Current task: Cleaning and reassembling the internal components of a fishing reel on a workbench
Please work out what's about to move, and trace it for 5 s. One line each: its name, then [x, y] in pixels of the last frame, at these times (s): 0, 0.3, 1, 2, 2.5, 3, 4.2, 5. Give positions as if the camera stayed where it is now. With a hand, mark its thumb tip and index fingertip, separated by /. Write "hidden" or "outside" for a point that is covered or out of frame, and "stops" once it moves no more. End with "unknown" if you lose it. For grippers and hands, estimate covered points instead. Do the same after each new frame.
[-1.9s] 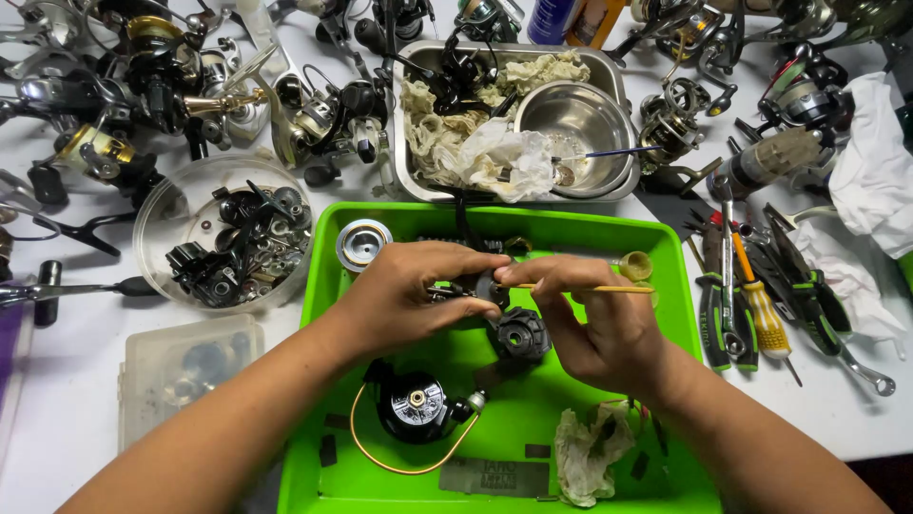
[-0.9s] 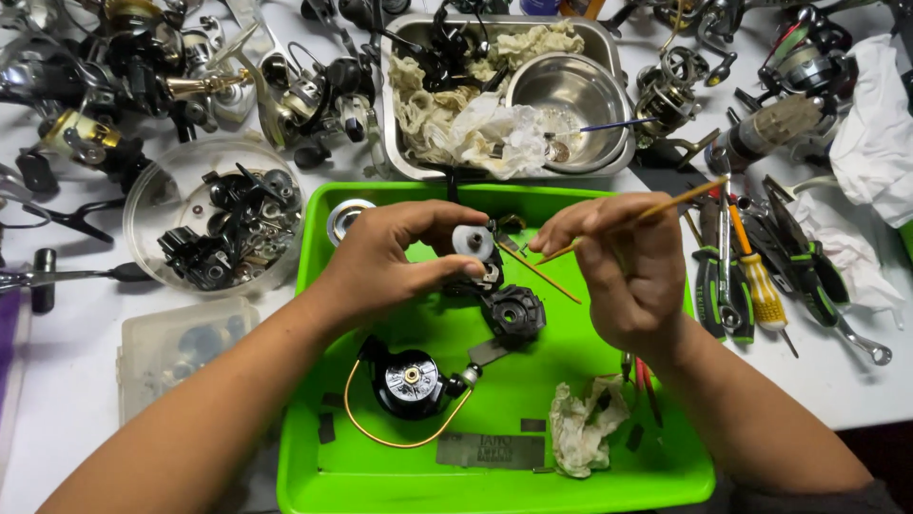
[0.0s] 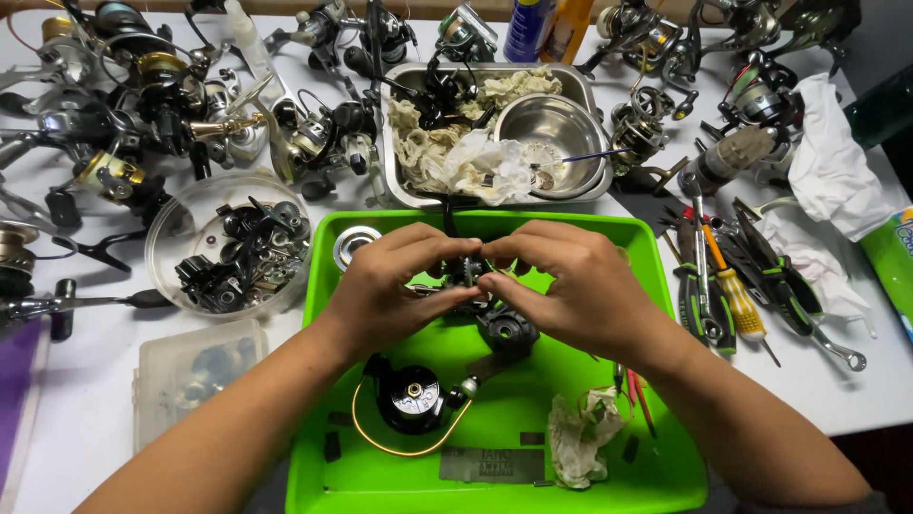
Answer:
silver toothed drive gear: [471, 268] [476, 264] [475, 270] [472, 276] [468, 274] [486, 277] [480, 283] [481, 285]
thin wooden stick: hidden hidden hidden hidden hidden hidden [557, 301] [549, 249]
left hand: [478, 294]/[479, 244] [483, 291]/[485, 233] [485, 292]/[480, 248] [480, 284]/[478, 251] [478, 285]/[481, 250] [482, 296]/[488, 237] [482, 306]/[486, 256] [485, 313]/[485, 273]
right hand: [483, 278]/[485, 258] [489, 269]/[479, 261] [487, 271]/[479, 266] [492, 273]/[479, 277] [493, 264]/[487, 271] [504, 271]/[500, 282] [555, 305]/[567, 311] [510, 272]/[521, 263]

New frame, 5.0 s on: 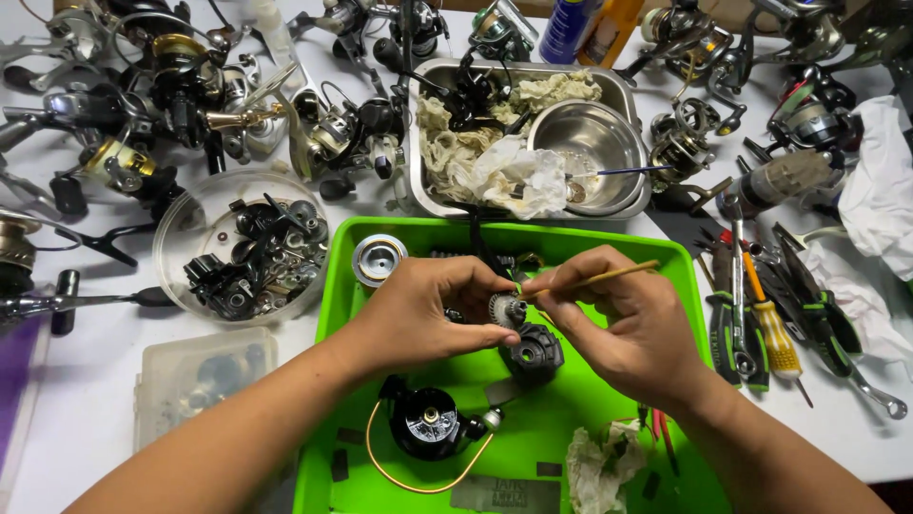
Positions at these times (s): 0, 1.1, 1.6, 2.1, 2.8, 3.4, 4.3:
left hand: [511, 342]/[513, 298] [517, 343]/[525, 300] [517, 338]/[528, 287] [518, 338]/[538, 284] [519, 330]/[528, 279] [518, 320]/[533, 276] [511, 315]/[526, 263]
right hand: [542, 301]/[556, 293] [544, 304]/[550, 292] [545, 295]/[557, 291] [543, 301]/[550, 293] [543, 294]/[545, 291] [536, 297]/[537, 300] [540, 290]/[539, 285]

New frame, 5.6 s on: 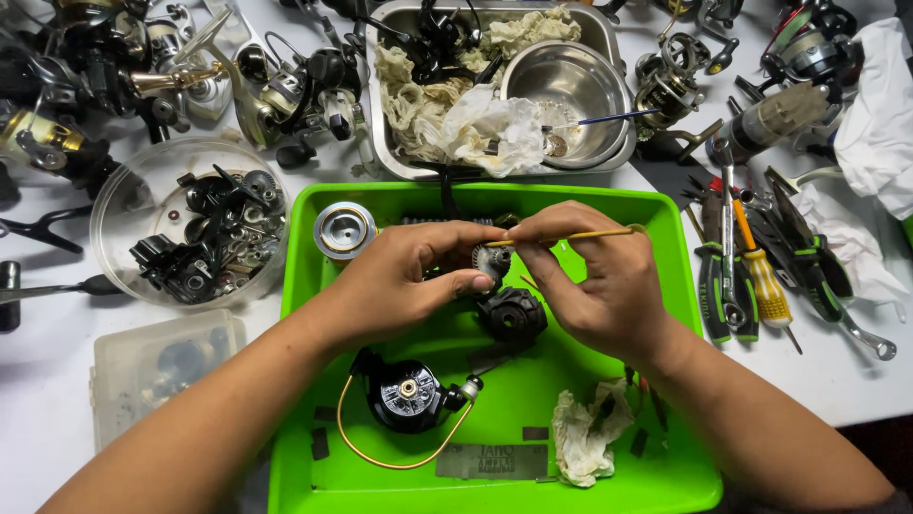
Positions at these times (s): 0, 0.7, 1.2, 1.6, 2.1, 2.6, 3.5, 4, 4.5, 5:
silver toothed drive gear: [491, 261] [493, 270] [486, 275] [485, 276] [488, 293] [491, 286] [484, 275] [484, 271] [482, 267] [481, 263]
thin wooden stick: [559, 237] [553, 250] [545, 253] [548, 260] [544, 282] [565, 255] [563, 270] [562, 262] stops
left hand: [492, 280]/[505, 226] [496, 286]/[511, 239] [489, 304]/[505, 250] [491, 303]/[506, 253] [496, 318]/[516, 269] [500, 315]/[512, 262] [493, 301]/[504, 243] [493, 295]/[502, 237] [485, 289]/[496, 240] [487, 288]/[495, 235]
right hand: [519, 241]/[510, 238] [515, 252]/[508, 250] [507, 261]/[499, 260] [503, 269]/[498, 268] [502, 294]/[496, 290] [522, 265]/[519, 265] [516, 276]/[519, 280] [518, 273]/[523, 269] [518, 271]/[523, 274] [521, 258]/[523, 266]

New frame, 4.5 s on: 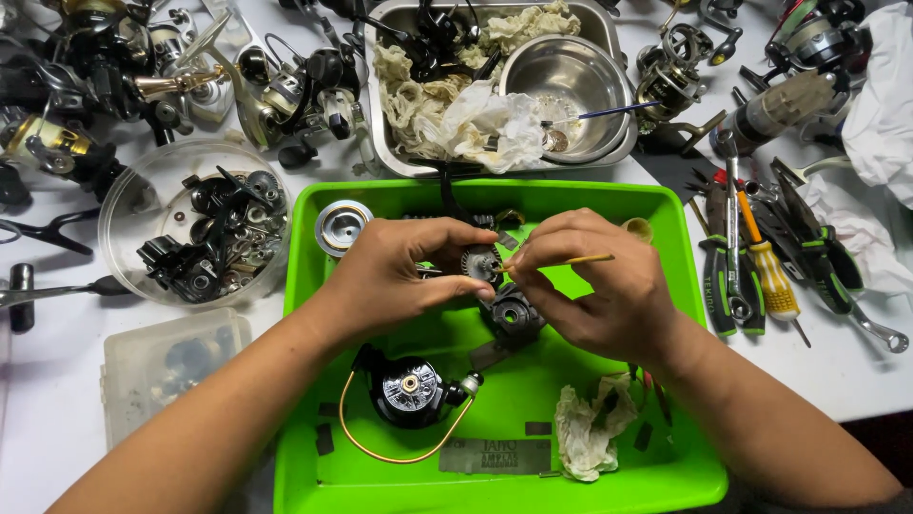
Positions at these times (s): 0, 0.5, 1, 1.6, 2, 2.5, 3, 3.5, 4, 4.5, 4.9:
thin wooden stick: [555, 263] [558, 258] [559, 249] [553, 248] [555, 244] [557, 242] [551, 265] [553, 260] [549, 258] [550, 255] [546, 264]
right hand: [516, 268]/[520, 269] [519, 255]/[520, 262] [522, 251]/[523, 257] [516, 250]/[516, 256] [518, 243]/[517, 251] [519, 242]/[522, 247] [508, 263]/[508, 271] [514, 255]/[513, 265] [505, 260]/[512, 262] stops

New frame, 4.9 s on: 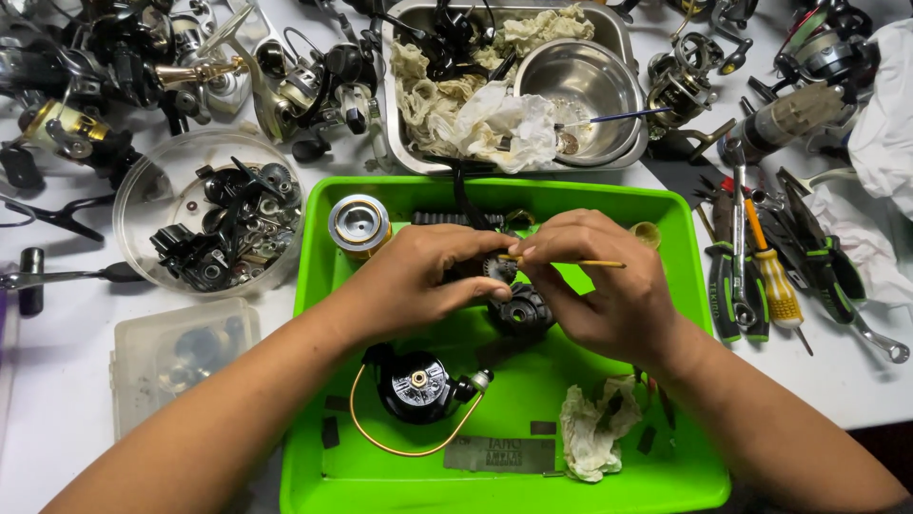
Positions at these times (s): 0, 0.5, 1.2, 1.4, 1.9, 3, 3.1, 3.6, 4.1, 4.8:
thin wooden stick: [561, 261] [562, 255] [559, 247] [559, 242] stops
right hand: [523, 260]/[526, 261] [527, 264]/[533, 260] [526, 260]/[533, 256] [530, 255]/[536, 252] [529, 251]/[535, 244] [531, 255]/[535, 246] [533, 247]/[539, 241] [530, 249]/[537, 240] [527, 256]/[533, 247] [525, 254]/[534, 248]

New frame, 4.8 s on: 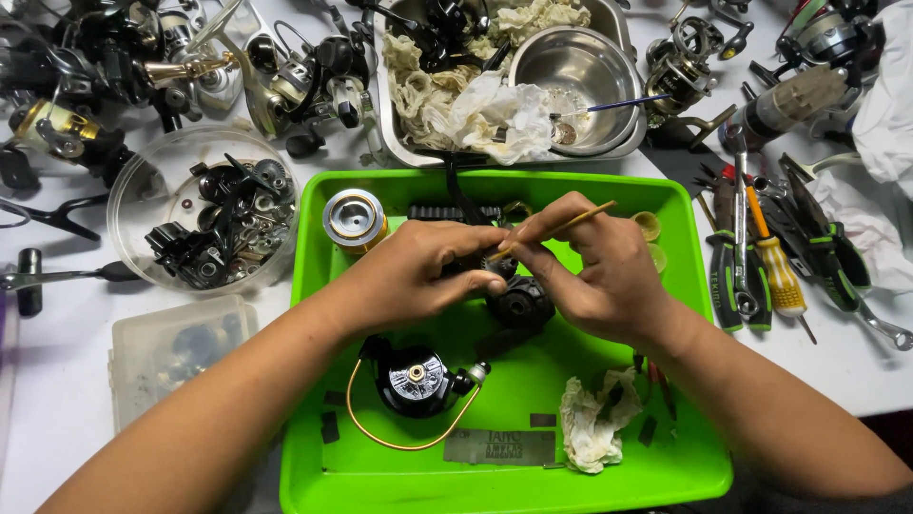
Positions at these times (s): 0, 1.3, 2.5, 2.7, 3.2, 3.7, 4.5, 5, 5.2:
silver toothed drive gear: [499, 264] [493, 249] [490, 263] [493, 262] [493, 262] [494, 262] [493, 246] [490, 250] [489, 254]
thin wooden stick: [552, 230] [646, 153] [540, 233] [543, 230] [543, 222] [549, 222] [548, 215] [543, 223] [538, 226]
left hand: [500, 284]/[520, 238] [496, 277]/[511, 225] [495, 288]/[511, 246] [497, 287]/[511, 245] [500, 289]/[511, 248] [503, 293]/[510, 243] [495, 278]/[502, 214] [496, 276]/[509, 215] [492, 280]/[505, 224]
right hand: [521, 246]/[530, 239] [597, 173]/[622, 146] [503, 252]/[516, 239] [505, 250]/[515, 238] [514, 238]/[516, 232] [515, 235]/[523, 232] [519, 222]/[523, 222] [510, 230]/[517, 227] [505, 234]/[514, 232]

